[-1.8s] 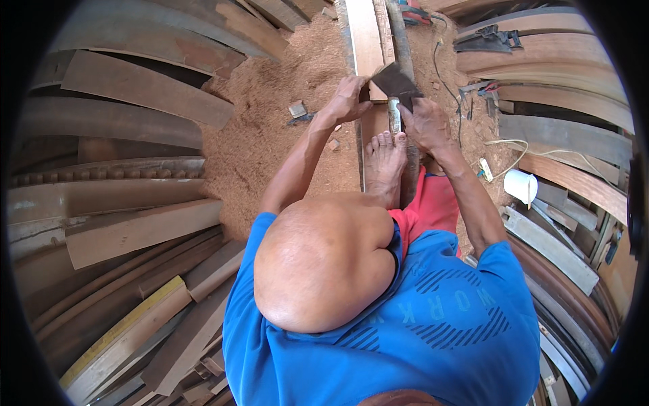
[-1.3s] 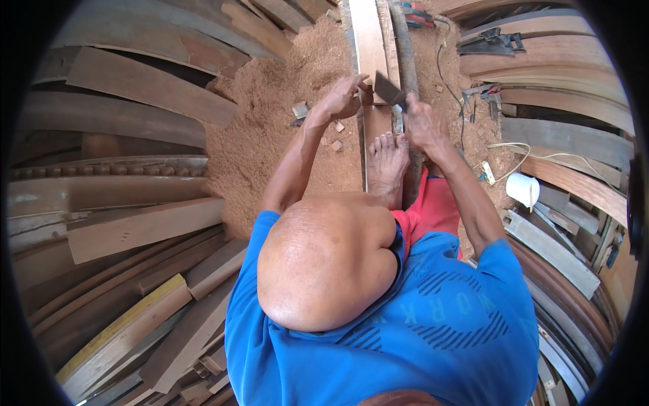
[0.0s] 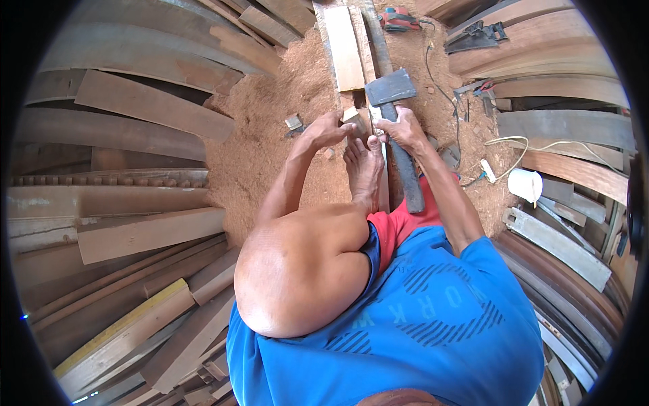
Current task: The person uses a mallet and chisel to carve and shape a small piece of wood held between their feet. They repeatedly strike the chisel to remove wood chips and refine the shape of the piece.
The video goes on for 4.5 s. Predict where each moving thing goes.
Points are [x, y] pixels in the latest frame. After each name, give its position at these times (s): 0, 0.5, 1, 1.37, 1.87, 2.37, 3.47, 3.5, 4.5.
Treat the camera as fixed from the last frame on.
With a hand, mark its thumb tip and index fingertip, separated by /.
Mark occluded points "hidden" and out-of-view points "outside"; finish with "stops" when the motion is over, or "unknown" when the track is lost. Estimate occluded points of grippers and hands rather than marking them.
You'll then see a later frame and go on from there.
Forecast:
dark square-headed mallet: [391, 99] [378, 101] [381, 88] [366, 71] [362, 75] [361, 85] [357, 72] [357, 70] [526, 175]
chisel with a pale worn handle end: [295, 132] [295, 132] [295, 132] [295, 132] [295, 132] [296, 135] [309, 95] [304, 88] [393, 111]
small pale wooden workpiece: [354, 120] [353, 121] [364, 138] stops
left hand: [354, 125]/[349, 124] [352, 122]/[349, 118] [358, 134]/[355, 132] [287, 111]/[289, 97] [297, 104]/[294, 99] [319, 139]/[319, 128] [310, 100]/[304, 87] [307, 92]/[300, 80] [405, 89]/[393, 86]
right hand: [375, 121]/[380, 122] [369, 126]/[373, 125] [374, 109]/[379, 111] [364, 91]/[375, 80] [364, 98]/[374, 79] [366, 106]/[375, 91] [359, 93]/[371, 78] [360, 91]/[372, 76] [483, 193]/[487, 182]

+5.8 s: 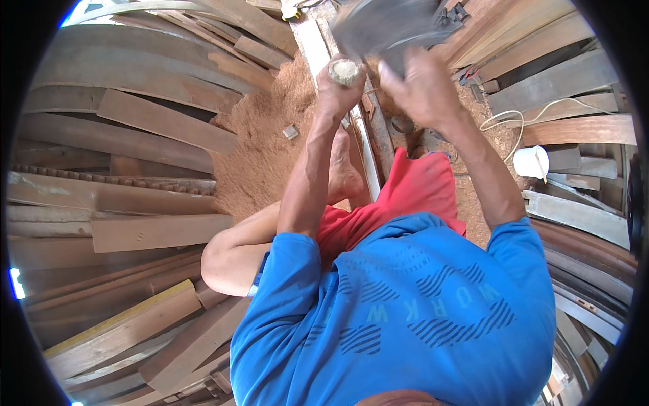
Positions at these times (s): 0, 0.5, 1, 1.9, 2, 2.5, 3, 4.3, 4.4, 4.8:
dark square-headed mallet: [396, 36] [362, 46] [421, 26] [467, 21] [468, 22] [472, 17] [374, 36] [348, 67] [349, 78] [438, 16]
chisel with a pale worn handle end: [344, 73] [334, 80] [324, 66] [327, 72] [330, 76] [328, 75] [331, 84] hidden hidden [342, 75]
left hand: [363, 71]/[356, 69] [355, 73]/[348, 71] [347, 58]/[338, 62] [352, 64]/[342, 68] [351, 65]/[344, 70] [351, 65]/[343, 70] [351, 75]/[343, 77] [358, 74]/[352, 62] [361, 81]/[354, 66] [364, 70]/[355, 70]
right hand: [385, 67]/[392, 51] [375, 75]/[379, 58] [391, 57]/[396, 42] [417, 46]/[422, 33] [419, 44]/[423, 31] [418, 44]/[421, 28] [371, 74]/[374, 48] [374, 87]/[383, 71] [373, 96]/[381, 81] [400, 47]/[408, 37]

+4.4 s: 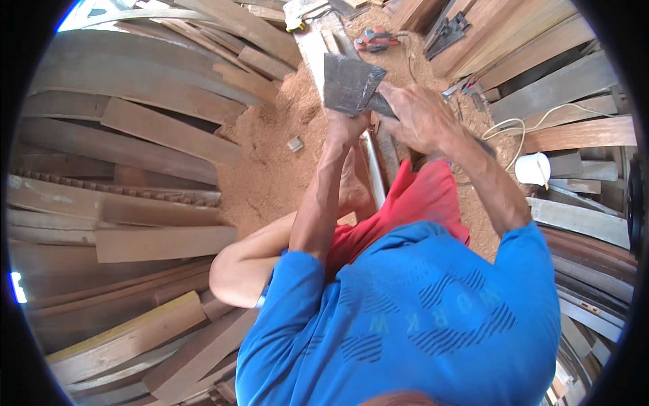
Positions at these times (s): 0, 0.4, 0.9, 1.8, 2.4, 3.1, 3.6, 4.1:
dark square-headed mallet: [357, 87] [450, 27] [424, 38] [389, 62] [382, 69] [490, 41] [427, 30] [347, 92]
chisel with a pale worn handle end: hidden [350, 83] [349, 93] [366, 95] [341, 104] [344, 81] [352, 85] [330, 112]
left hand: [367, 89]/[361, 73] [371, 78]/[361, 78] [369, 90]/[361, 84] [382, 93]/[376, 85] [365, 101]/[358, 87] [365, 77]/[356, 77] [368, 85]/[360, 79] [355, 97]/[347, 84]
right hand: [382, 106]/[389, 90] [412, 58]/[419, 47] [394, 75]/[399, 58] [392, 98]/[396, 78] [388, 116]/[387, 96] [437, 60]/[442, 51] [389, 67]/[397, 48] [376, 115]/[380, 98]

